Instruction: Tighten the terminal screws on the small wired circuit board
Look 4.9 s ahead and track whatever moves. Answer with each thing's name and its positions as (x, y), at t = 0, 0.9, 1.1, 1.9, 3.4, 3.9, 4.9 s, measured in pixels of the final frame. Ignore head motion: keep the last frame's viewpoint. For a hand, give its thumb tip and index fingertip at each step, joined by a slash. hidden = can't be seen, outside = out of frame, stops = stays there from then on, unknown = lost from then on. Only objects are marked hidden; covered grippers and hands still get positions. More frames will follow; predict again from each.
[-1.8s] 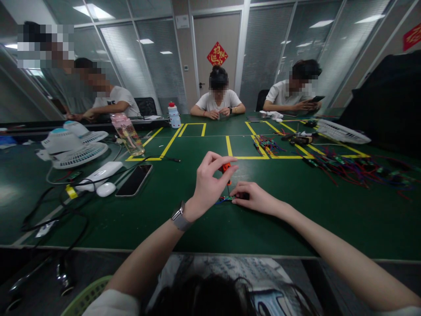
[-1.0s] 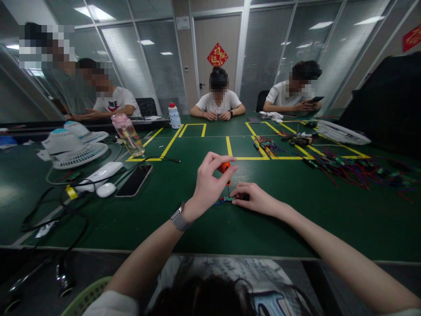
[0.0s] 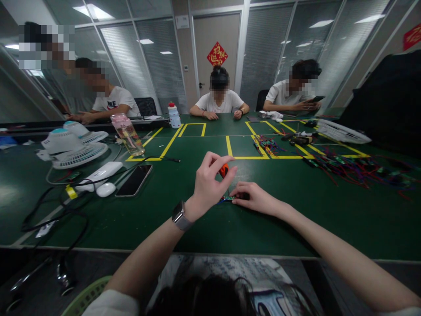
left hand: (232, 166)/(236, 159) (229, 164)/(235, 150) (235, 168)/(236, 155) stops

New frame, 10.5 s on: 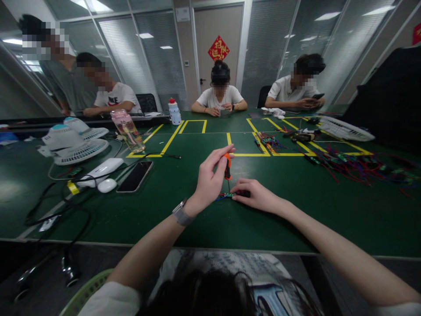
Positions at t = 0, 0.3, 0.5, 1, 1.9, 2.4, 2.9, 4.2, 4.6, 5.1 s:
left hand: (228, 158)/(237, 147) (227, 158)/(237, 150) (231, 160)/(237, 152) (228, 159)/(237, 149) (231, 160)/(236, 154) (229, 160)/(238, 150) (231, 161)/(237, 150) (233, 162)/(240, 153) (233, 162)/(241, 151) (236, 164)/(243, 151)

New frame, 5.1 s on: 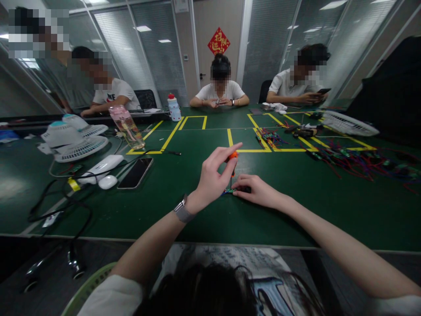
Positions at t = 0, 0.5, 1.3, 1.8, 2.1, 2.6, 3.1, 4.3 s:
left hand: (237, 160)/(244, 147) (235, 158)/(239, 148) (233, 156)/(238, 147) (230, 155)/(239, 144) (234, 157)/(237, 147) (231, 157)/(239, 144) (232, 156)/(239, 145) (231, 156)/(236, 144)

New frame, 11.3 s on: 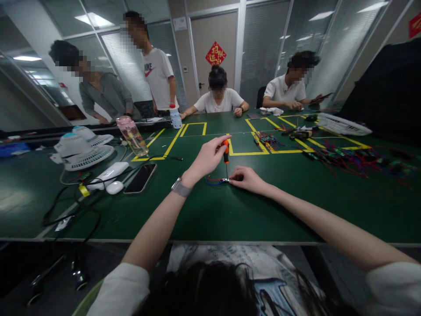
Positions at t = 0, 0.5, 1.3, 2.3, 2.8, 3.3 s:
left hand: (225, 146)/(232, 138) (223, 149)/(225, 138) stops

